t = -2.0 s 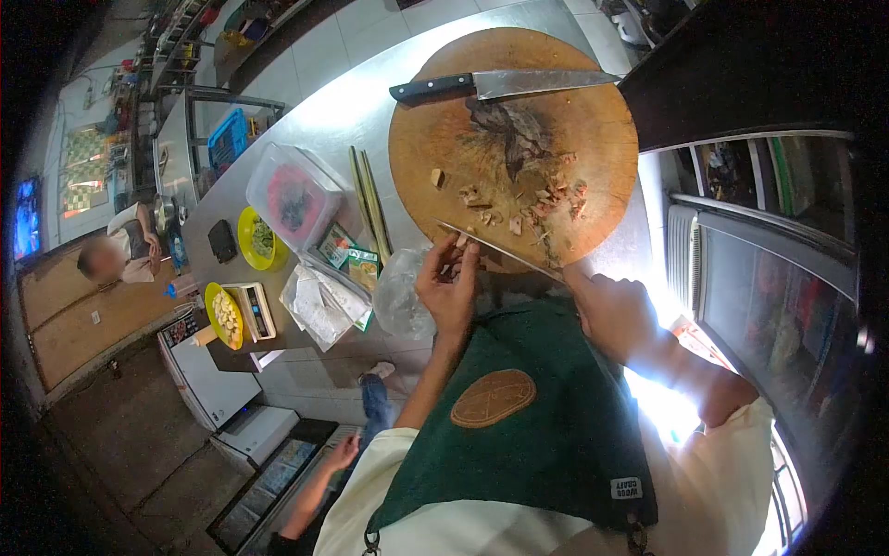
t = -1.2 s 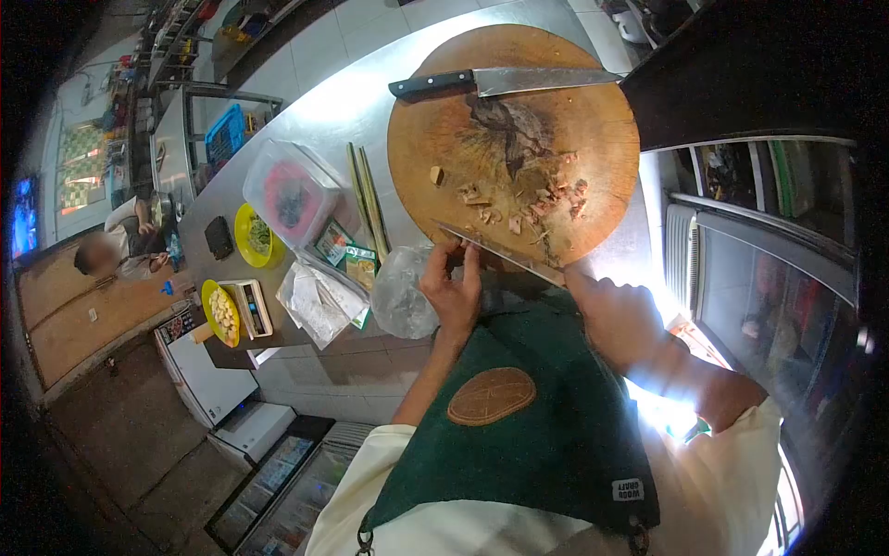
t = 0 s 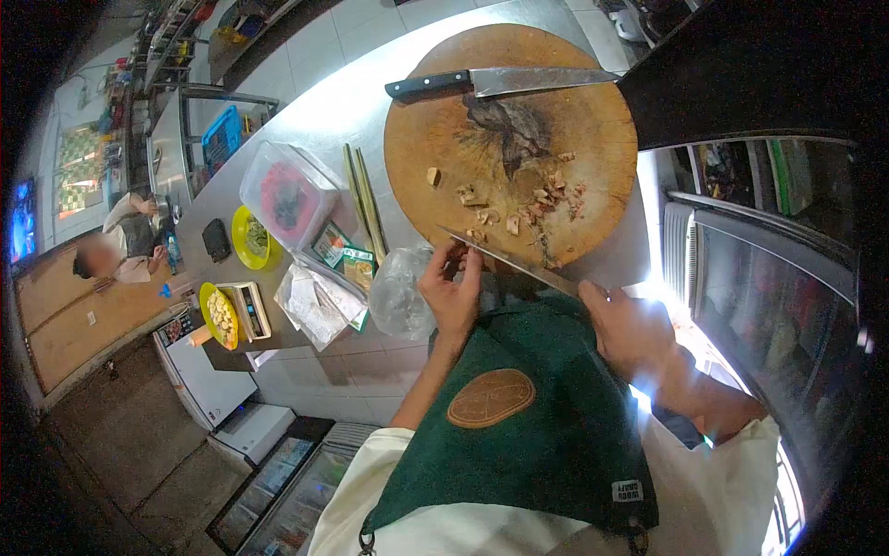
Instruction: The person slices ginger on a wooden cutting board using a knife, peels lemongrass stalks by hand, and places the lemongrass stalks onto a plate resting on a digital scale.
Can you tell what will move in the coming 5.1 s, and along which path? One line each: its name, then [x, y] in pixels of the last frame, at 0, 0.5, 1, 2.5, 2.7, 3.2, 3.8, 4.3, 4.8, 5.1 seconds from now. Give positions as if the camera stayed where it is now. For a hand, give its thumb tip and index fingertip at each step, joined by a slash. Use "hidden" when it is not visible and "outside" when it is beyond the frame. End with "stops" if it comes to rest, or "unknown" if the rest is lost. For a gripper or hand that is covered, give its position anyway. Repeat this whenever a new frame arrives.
large chef's knife with black handle: [542, 275] [544, 270] [518, 252] [521, 259] [509, 251] [520, 248] [515, 261] [497, 243] [493, 240] [519, 254]
pale peeled ginger piece: [463, 246] [465, 249] [469, 244] [470, 245] [471, 244] [469, 248] [463, 247] [421, 261] [407, 269] [458, 254]
left hand: [473, 244]/[466, 237] [474, 242]/[468, 240] [475, 241]/[468, 237] [476, 247]/[468, 240] [477, 245]/[468, 238] [477, 249]/[466, 243] [466, 243]/[460, 242] [407, 275]/[417, 244] [391, 282]/[403, 258] [458, 254]/[460, 247]
right hand: [603, 316]/[593, 294] [608, 310]/[590, 282] [577, 285]/[561, 262] [577, 285]/[566, 266] [562, 275]/[552, 255] [567, 273]/[557, 246] [556, 286]/[551, 265] [535, 269]/[534, 258] [534, 271]/[538, 257] [552, 289]/[560, 276]

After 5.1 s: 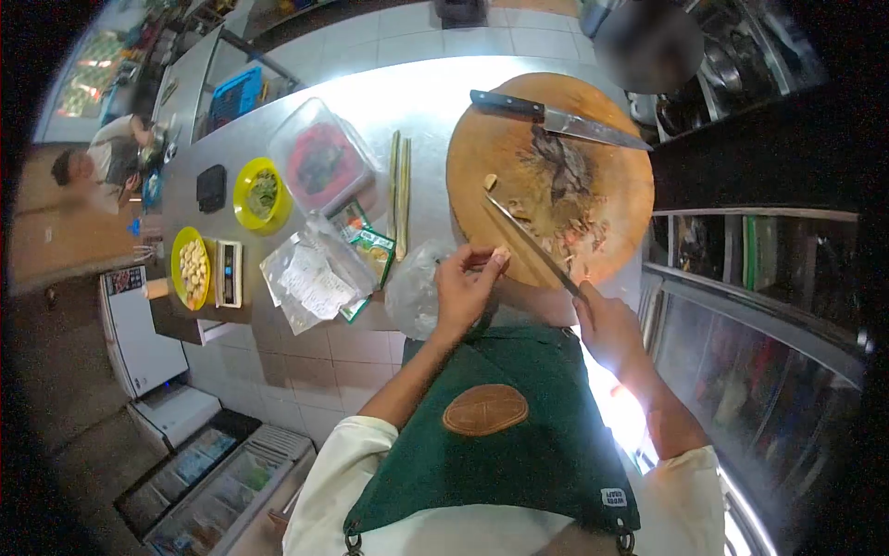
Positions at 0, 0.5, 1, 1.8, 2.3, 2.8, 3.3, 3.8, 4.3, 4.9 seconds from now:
large chef's knife with black handle: [554, 267] [558, 292] [530, 270] [536, 235] [544, 227] [552, 226] [559, 226] [562, 220] [554, 224] [557, 225]
pale peeled ginger piece: [500, 256] [500, 259] [501, 259] [322, 261] [234, 289] [187, 306] stops
left hand: [505, 254]/[500, 251] [508, 253]/[500, 254] [503, 254]/[498, 254] [312, 271]/[308, 257] [183, 280]/[182, 281] [100, 339]/[68, 301] [95, 406]/[52, 378] unknown
right hand: [579, 301]/[585, 293] [588, 321]/[592, 311] [558, 296]/[560, 288] [544, 277]/[552, 272] [547, 268]/[559, 277] [561, 260]/[572, 268] [552, 264]/[569, 272] [557, 264]/[576, 263] [548, 267]/[564, 269] [552, 264]/[566, 268]

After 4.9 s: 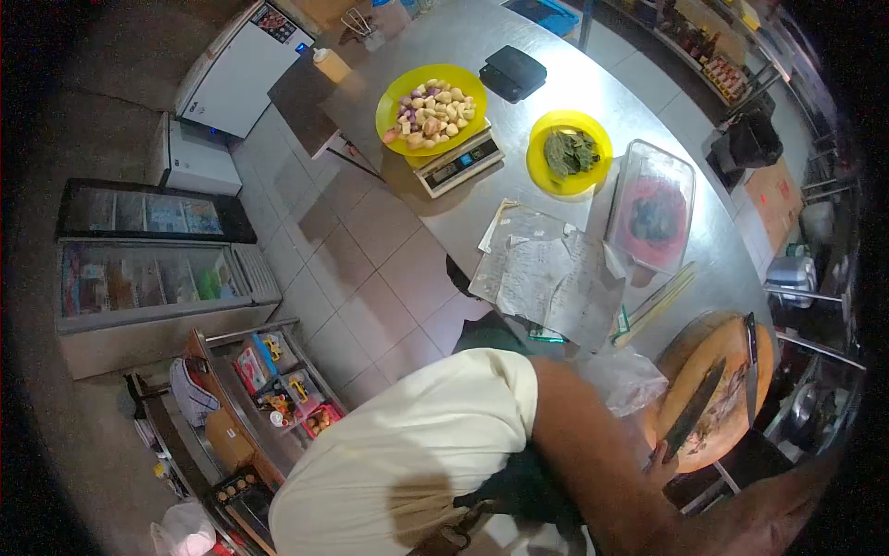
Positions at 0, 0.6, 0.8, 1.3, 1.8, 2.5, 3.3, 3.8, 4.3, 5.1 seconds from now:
large chef's knife with black handle: [688, 418] [685, 423] [687, 421] [685, 419] [685, 420] [686, 420] [683, 421] [678, 439] [673, 449] [675, 455]
pale peeled ginger piece: [390, 136] [390, 136] [392, 129] [396, 110] [401, 88] [403, 88] [689, 349] [691, 394] stops
right hand: [665, 437]/[661, 442] [663, 438]/[664, 437] [664, 438]/[663, 438] [661, 439]/[661, 441] [664, 437]/[659, 443] [665, 437]/[661, 443] [666, 449]/[668, 446] [663, 464]/[658, 464] [658, 484]/[655, 487] [665, 489]/[662, 496]

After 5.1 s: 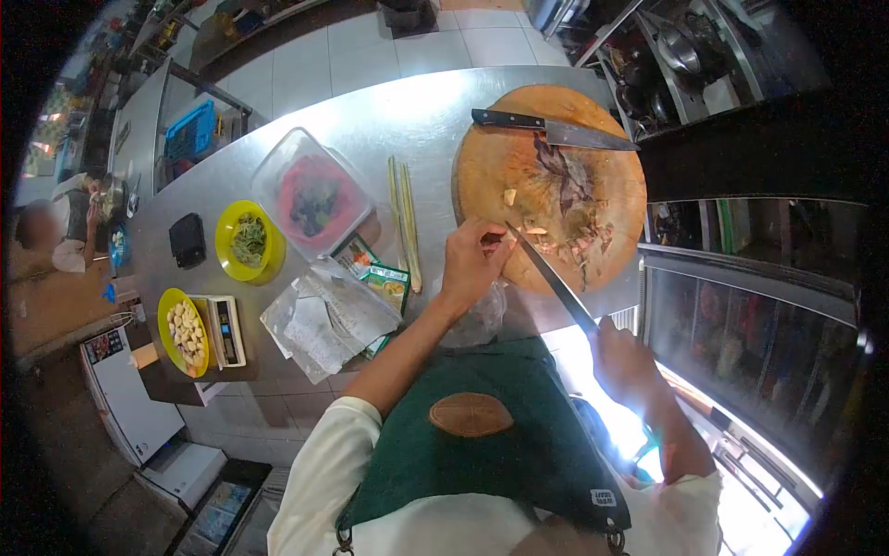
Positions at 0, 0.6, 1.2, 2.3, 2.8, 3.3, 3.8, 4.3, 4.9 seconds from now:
large chef's knife with black handle: [565, 295] [549, 292] [543, 272] [564, 278] [564, 262] [543, 265] [537, 263] stops
pale peeled ginger piece: [508, 238] [508, 237] [506, 236] hidden [423, 216] hidden hidden hidden hidden
left hand: [512, 238]/[502, 230] [511, 238]/[501, 229] [511, 240]/[504, 225] [520, 223]/[514, 211] [415, 219]/[419, 210] [168, 334]/[169, 331] [156, 353]/[158, 352] [141, 376]/[147, 370] [145, 375]/[153, 375]
right hand: [594, 332]/[607, 332] [570, 332]/[581, 334] [565, 307]/[571, 305] [573, 318]/[574, 324] [568, 313]/[570, 319] [553, 313]/[555, 319] [549, 314]/[552, 317] stops

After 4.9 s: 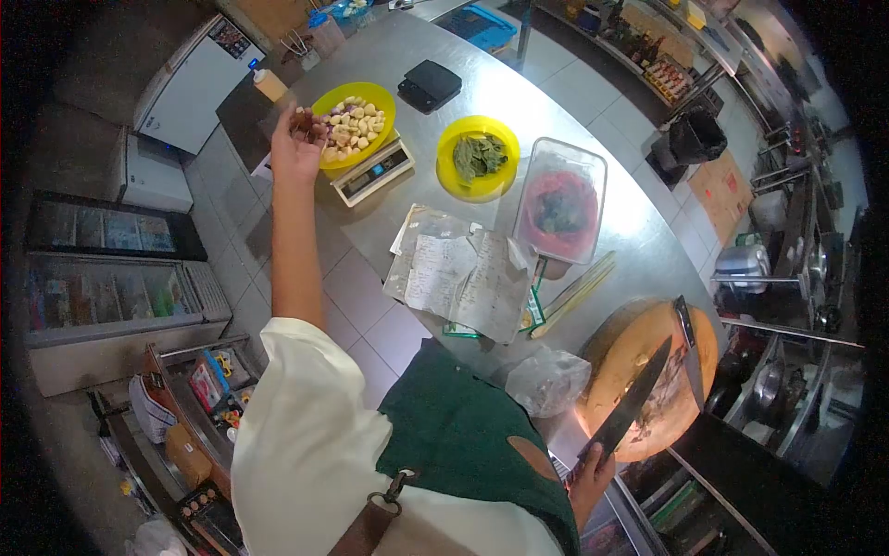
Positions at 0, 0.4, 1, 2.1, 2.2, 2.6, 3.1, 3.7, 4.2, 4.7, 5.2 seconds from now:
large chef's knife with black handle: [626, 409] [625, 410] [620, 426] [664, 411] stops
clear plastic bag: [547, 381] [547, 381] [547, 381] [547, 381] [547, 381] [547, 381] [553, 379] [535, 372] [540, 387] [560, 403] [581, 400]
small brown ginger offcuts: [628, 391] [628, 391] [628, 391] [628, 391] [628, 391] [628, 391] [631, 388] [552, 378] hidden hidden hidden
left hand: [292, 100]/[297, 110] [292, 105]/[301, 107] [500, 232]/[501, 232] [641, 372]/[654, 357] [640, 367]/[652, 355] [647, 367]/[645, 363] [562, 420]/[571, 408] [513, 377]/[529, 368] [534, 392]/[523, 376] [574, 401]/[571, 392] [588, 425]/[631, 379]
right hand: [599, 441]/[591, 447] [596, 441]/[590, 442] [598, 456]/[598, 452] [660, 444]/[674, 437] [660, 445]/[672, 439] [646, 411]/[658, 403] [631, 394]/[639, 383] [562, 393]/[572, 379] [576, 422]/[587, 398] [594, 420]/[605, 396] [606, 425]/[611, 413]

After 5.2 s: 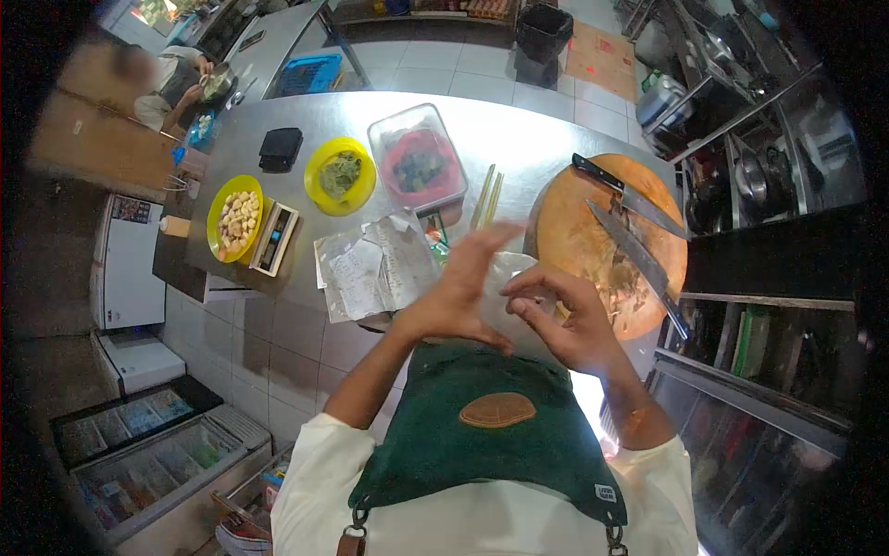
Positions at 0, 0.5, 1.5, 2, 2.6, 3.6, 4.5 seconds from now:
clear plastic bag: [511, 297] [545, 275] [501, 316] [500, 280] [504, 282] [483, 255] [483, 255]
pile of ginger peel scraps: [618, 292] [618, 292] [618, 292] [618, 292] [618, 292] [611, 290] [611, 273]
left hand: [523, 313]/[522, 244] [514, 302]/[516, 307] [498, 295]/[503, 288] [490, 266]/[495, 257] [503, 277]/[497, 260] [535, 299]/[534, 287] [537, 326]/[542, 316]
right hand: [521, 298]/[516, 284] [612, 233]/[625, 204] [520, 304]/[507, 291] [516, 279]/[525, 259] [520, 281]/[528, 276] [597, 298]/[645, 277] [601, 275]/[628, 248]

